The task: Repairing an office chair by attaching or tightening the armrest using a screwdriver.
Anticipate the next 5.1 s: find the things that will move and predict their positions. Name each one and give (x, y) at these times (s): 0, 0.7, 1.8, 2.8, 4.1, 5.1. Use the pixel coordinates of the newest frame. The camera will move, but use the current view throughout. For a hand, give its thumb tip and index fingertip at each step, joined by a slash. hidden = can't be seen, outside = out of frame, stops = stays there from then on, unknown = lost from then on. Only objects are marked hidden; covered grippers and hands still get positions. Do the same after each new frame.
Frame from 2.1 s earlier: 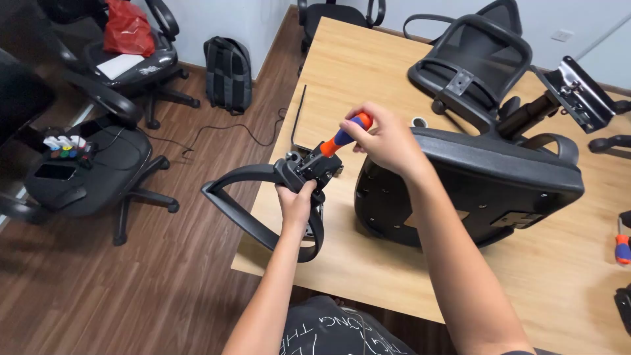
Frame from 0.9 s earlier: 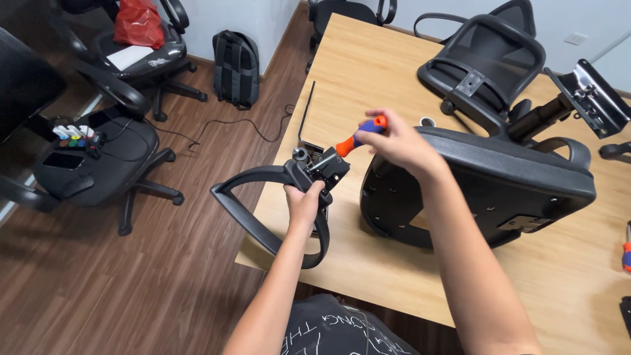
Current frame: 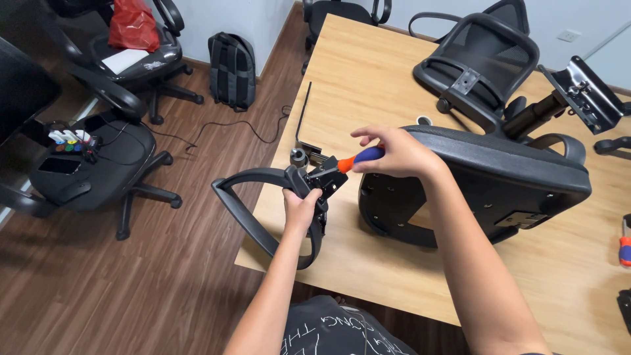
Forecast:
orange and blue screwdriver: (351, 163) (354, 163) (317, 160) (358, 165) (353, 159) (351, 154)
left hand: (319, 189)/(302, 183) (322, 188)/(304, 181) (325, 184)/(302, 176) (313, 186)/(296, 168) (318, 188)/(301, 173) (316, 187)/(306, 172)
right hand: (355, 168)/(353, 136) (358, 165)/(365, 157) (310, 169)/(322, 176) (360, 163)/(360, 166) (360, 169)/(359, 141) (355, 141)/(369, 138)

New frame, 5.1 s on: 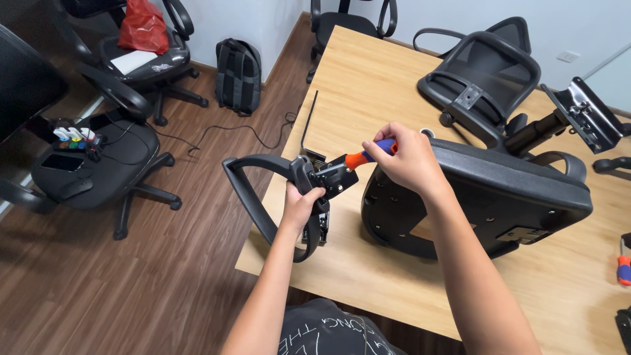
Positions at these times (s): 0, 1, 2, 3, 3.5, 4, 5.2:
orange and blue screwdriver: (360, 158) (348, 150) (347, 151) (345, 153) (348, 156) (351, 153) (332, 170)
left hand: (323, 190)/(312, 175) (322, 190)/(318, 187) (321, 192)/(316, 189) (322, 196)/(319, 191) (322, 195)/(316, 186) (321, 195)/(317, 192) (321, 195)/(322, 191)
right hand: (365, 146)/(378, 144) (358, 128)/(360, 117) (347, 137)/(353, 114) (342, 141)/(352, 123) (345, 156)/(352, 130) (350, 152)/(359, 128) (322, 185)/(324, 163)

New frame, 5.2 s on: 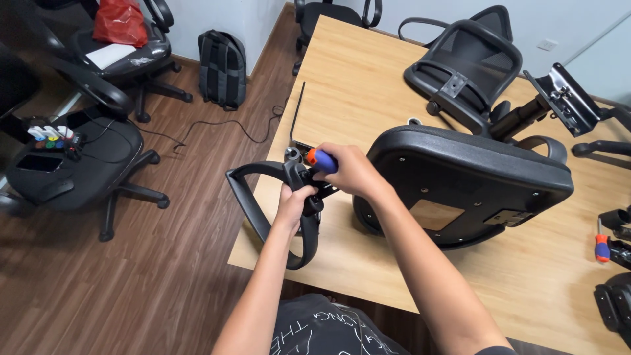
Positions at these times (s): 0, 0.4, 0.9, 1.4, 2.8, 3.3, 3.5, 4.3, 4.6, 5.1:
black loop armrest with metal bracket: (292, 177) (289, 175) (243, 174) (240, 176) (276, 168) (276, 175) (271, 191) (277, 188) stops
orange and blue screwdriver: (324, 163) (317, 161) (328, 187) (337, 208) (335, 152) (326, 156) (323, 160) (322, 164) (322, 165) (316, 166)
left hand: (314, 188)/(315, 183) (312, 188)/(311, 179) (264, 175)/(259, 171) (263, 181)/(260, 177) (291, 165)/(301, 168) (291, 173)/(299, 174) (281, 183)/(275, 181) (289, 180)/(295, 180) stops
right hand: (316, 177)/(316, 156) (308, 173)/(307, 153) (315, 197)/(320, 187) (325, 214)/(330, 206) (363, 111)/(343, 131) (347, 121)/(331, 135) (347, 124)/(335, 133) (314, 136)/(334, 137) (332, 148)/(317, 131) (324, 154)/(311, 133)

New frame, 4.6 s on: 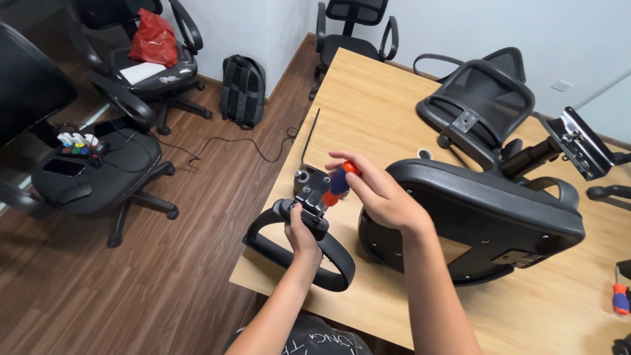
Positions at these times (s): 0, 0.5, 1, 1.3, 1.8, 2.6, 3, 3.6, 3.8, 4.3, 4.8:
orange and blue screwdriver: (334, 191) (329, 192) (331, 188) (326, 189) (330, 181) (336, 179) (333, 178) (342, 183) (338, 184) (345, 186) (341, 180)
right hand: (345, 176)/(332, 158) (337, 181)/(325, 160) (332, 173)/(334, 150) (327, 176)/(327, 147) (320, 178)/(331, 144) (322, 174)/(342, 145) (321, 176)/(337, 148) (333, 164)/(352, 154) (339, 175)/(349, 147) (340, 169)/(365, 157) (341, 163)/(350, 134)

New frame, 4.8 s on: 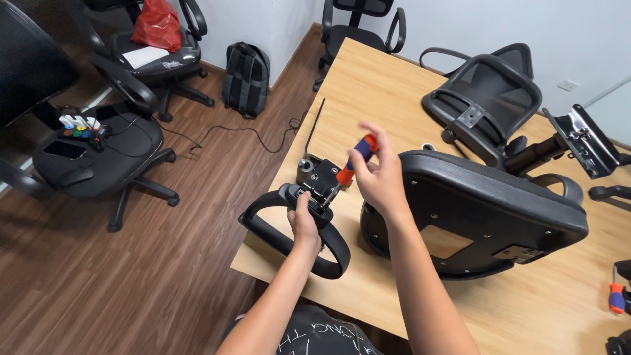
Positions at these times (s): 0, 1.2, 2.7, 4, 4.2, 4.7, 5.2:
black loop armrest with metal bracket: (289, 195) (291, 187) (291, 186) (290, 185) (291, 185) (289, 185) (271, 186)
orange and blue screwdriver: (349, 171) (333, 194) (334, 193) (334, 197) (336, 197) (343, 188) (348, 235)
left hand: (306, 192)/(310, 193) (306, 184)/(316, 191) (309, 184)/(317, 188) (308, 182)/(316, 188) (309, 182)/(317, 187) (306, 182)/(315, 187) (282, 180)/(289, 182)
right hand: (350, 154)/(360, 125) (325, 203)/(326, 193) (319, 208)/(320, 189) (331, 203)/(325, 193) (337, 199)/(322, 191) (330, 199)/(329, 188) (342, 243)/(345, 238)

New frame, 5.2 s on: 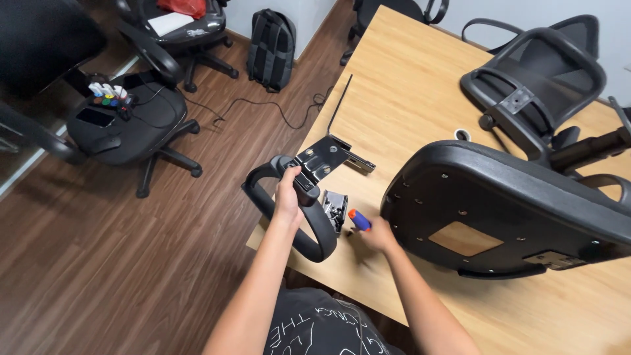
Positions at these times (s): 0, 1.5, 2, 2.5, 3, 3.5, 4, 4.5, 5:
black loop armrest with metal bracket: (284, 172) (290, 164) (283, 151) (284, 146) (286, 165) (301, 166) (302, 163) (314, 154) (322, 153)
orange and blue screwdriver: (363, 224) (354, 157) (329, 184) (339, 184) (345, 172) (351, 168) (347, 158) (353, 145) (360, 135)
left hand: (296, 166)/(303, 168) (273, 152)/(302, 145) (262, 150)/(303, 150) (270, 146)/(294, 141) (263, 156)/(288, 152) (289, 155)/(302, 153) (276, 168)/(309, 163) (276, 159)/(331, 170) (287, 179)/(342, 202)
right hand: (356, 232)/(360, 227) (331, 163)/(337, 169) (311, 174)/(307, 179) (327, 164)/(330, 183) (326, 160)/(317, 169) (332, 160)/(324, 168) (321, 158)/(317, 162) (324, 155)/(324, 143) (337, 149)/(330, 149)

